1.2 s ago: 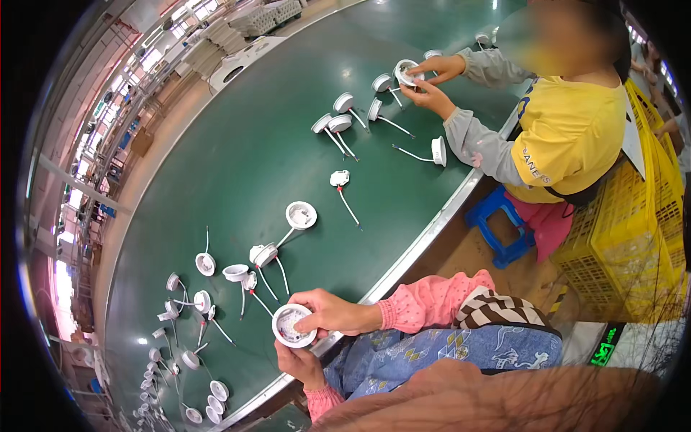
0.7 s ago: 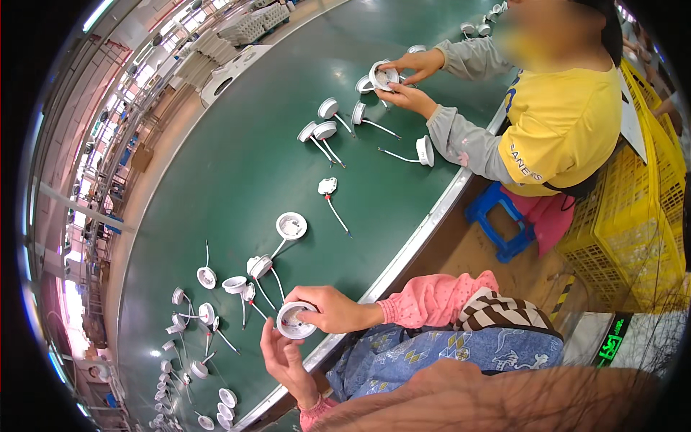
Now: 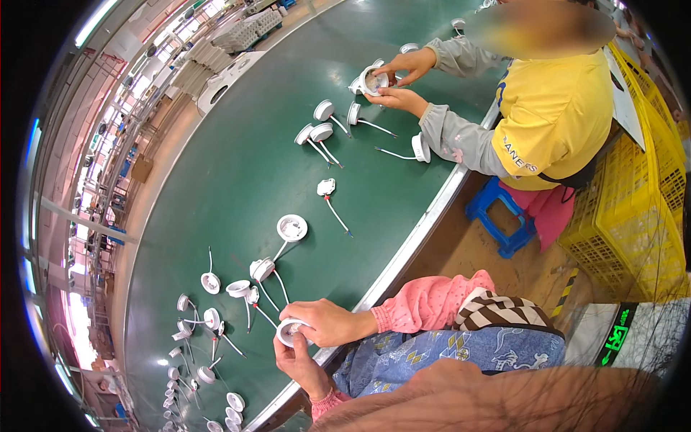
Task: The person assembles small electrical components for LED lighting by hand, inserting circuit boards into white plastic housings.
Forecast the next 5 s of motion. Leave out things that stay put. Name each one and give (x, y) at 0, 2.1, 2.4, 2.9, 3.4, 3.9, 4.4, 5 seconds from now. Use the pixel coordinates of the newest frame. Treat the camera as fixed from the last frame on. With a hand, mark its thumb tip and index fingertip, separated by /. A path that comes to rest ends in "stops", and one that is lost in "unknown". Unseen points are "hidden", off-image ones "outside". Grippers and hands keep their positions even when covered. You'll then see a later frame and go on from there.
white round housing with LED board and cable: (292, 332) (290, 333) (294, 330) (287, 335) (286, 336) (285, 337) (282, 341) (346, 193)
left hand: (296, 332)/(289, 324) (290, 346)/(281, 337) (293, 339)/(281, 328) (292, 348)/(276, 334) (291, 349)/(274, 336) (290, 350)/(273, 338) (291, 352)/(273, 342) (297, 347)/(292, 339)
right hand: (303, 329)/(289, 320) (288, 349)/(275, 334) (296, 335)/(284, 321) (300, 339)/(279, 319) (299, 340)/(280, 319) (297, 340)/(280, 321) (294, 342)/(276, 323) (356, 199)/(344, 180)

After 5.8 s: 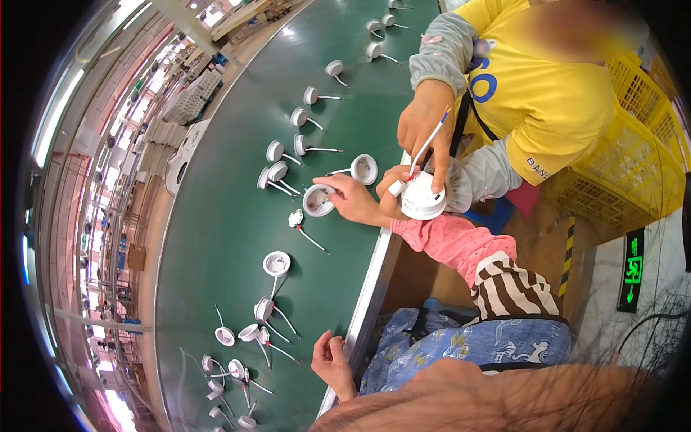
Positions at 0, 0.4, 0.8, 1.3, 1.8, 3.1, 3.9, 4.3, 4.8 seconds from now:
white round housing with LED board and cable: (318, 200) (312, 216) (295, 247) (282, 279) (283, 286) (281, 294) (286, 285) (288, 280) (281, 284)
left hand: (333, 340)/(329, 333) (337, 337)/(333, 331) (334, 342)/(330, 335) (332, 345)/(330, 339) (334, 351)/(334, 345) (334, 358)/(333, 352) (341, 360)/(338, 353) stops
right hand: (331, 194)/(316, 181) (327, 212)/(310, 198) (308, 242)/(290, 229) (294, 277)/(275, 264) (294, 284)/(275, 270) (290, 290)/(272, 277) (295, 288)/(283, 272) (299, 284)/(288, 264) (292, 289)/(280, 270)

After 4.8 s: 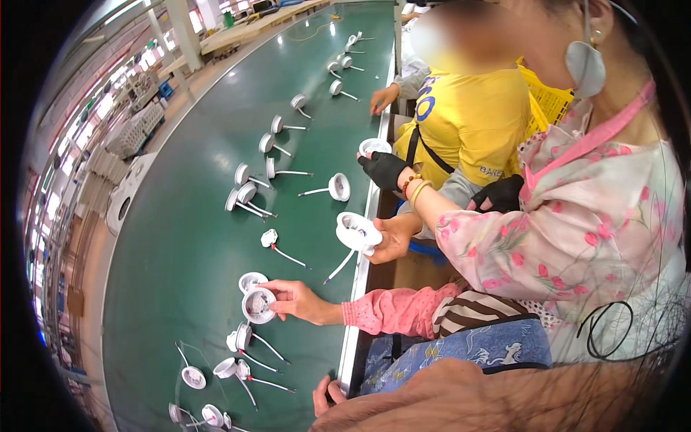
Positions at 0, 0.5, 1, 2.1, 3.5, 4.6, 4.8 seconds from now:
white round housing with LED board and cable: (259, 305) (256, 309) (256, 312) (255, 317) (254, 321) stops
left hand: (331, 385)/(328, 379) (328, 390)/(325, 383) (329, 391)/(325, 384) (327, 392)/(324, 385) (326, 397)/(322, 390) stops
right hand: (272, 309)/(256, 290) (269, 312)/(253, 294) (269, 314)/(253, 296) (268, 319)/(251, 301) (266, 324)/(251, 306) stops

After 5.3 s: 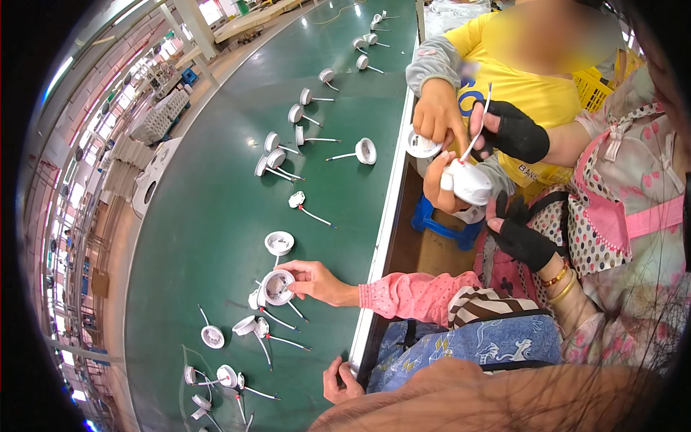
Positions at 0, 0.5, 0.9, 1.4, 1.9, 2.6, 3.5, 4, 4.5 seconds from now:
white round housing with LED board and cable: (278, 287) (275, 289) (277, 290) (301, 237) (346, 156) (359, 127) (352, 125) (354, 134) (344, 142)
right hand: (290, 289)/(275, 272) (288, 291)/(274, 275) (289, 293)/(274, 276) (311, 242)/(302, 219) (353, 160)/(349, 142) (364, 132)/(361, 123) (359, 128)/(357, 120) (363, 129)/(363, 125) (358, 148)/(350, 143)

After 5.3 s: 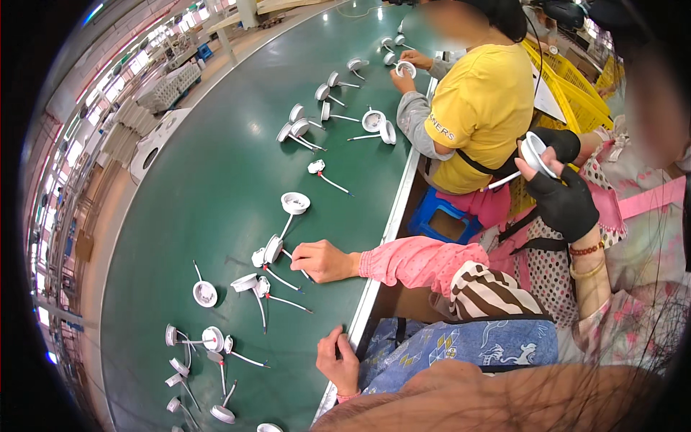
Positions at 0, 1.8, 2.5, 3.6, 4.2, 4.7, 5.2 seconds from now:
LED circuit board with white cable: (228, 345) (233, 332) (254, 359) (318, 381) (346, 265) (329, 277) (278, 387)
pair of LED circuit boards with white cables: (260, 273) (260, 273) (260, 273) (260, 273) (263, 267) (268, 356) outside
left hand: (342, 338)/(341, 331) (229, 384)/(206, 376) (263, 373)/(271, 367) (317, 414)/(318, 411) (288, 284)/(286, 268) (320, 360)/(311, 354) outside
right hand: (305, 268)/(297, 268) (235, 321)/(226, 310) (246, 352)/(240, 351) (323, 394)/(320, 390) (357, 258)/(356, 256) (339, 266)/(342, 265) (283, 378)/(279, 373)

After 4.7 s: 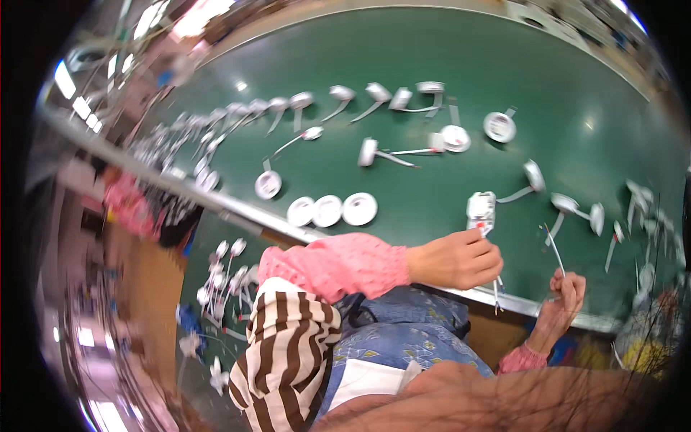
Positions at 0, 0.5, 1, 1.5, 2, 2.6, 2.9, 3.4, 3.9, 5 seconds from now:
LED circuit board with white cable: (563, 272) (444, 223) (430, 256) (466, 265) (483, 248) (483, 261) (486, 260) (456, 248) (427, 249) (423, 237)
pair of LED circuit boards with white cables: (482, 212) (215, 277) hidden hidden hidden hidden hidden hidden hidden hidden
empty white round housing: (360, 208) (360, 208) (360, 208) (360, 208) (360, 208) (360, 208) (360, 208) (360, 208) (360, 208) (392, 215)
left hand: (478, 269)/(487, 260) (226, 290)/(225, 285) (368, 237)/(369, 211) (418, 234)/(419, 226) (453, 217)/(452, 212) (442, 220)/(458, 216) (443, 219)/(458, 216) (412, 224)/(422, 222) (370, 240)/(370, 241) (395, 239)/(383, 197)
right hand: (566, 278)/(565, 281) (455, 229)/(458, 223) (438, 257)/(443, 256) (473, 263)/(474, 267) (493, 256)/(495, 260) (479, 262)/(482, 266) (480, 262)/(482, 266) (461, 254)/(463, 258) (429, 252)/(434, 248) (419, 240)/(420, 233)

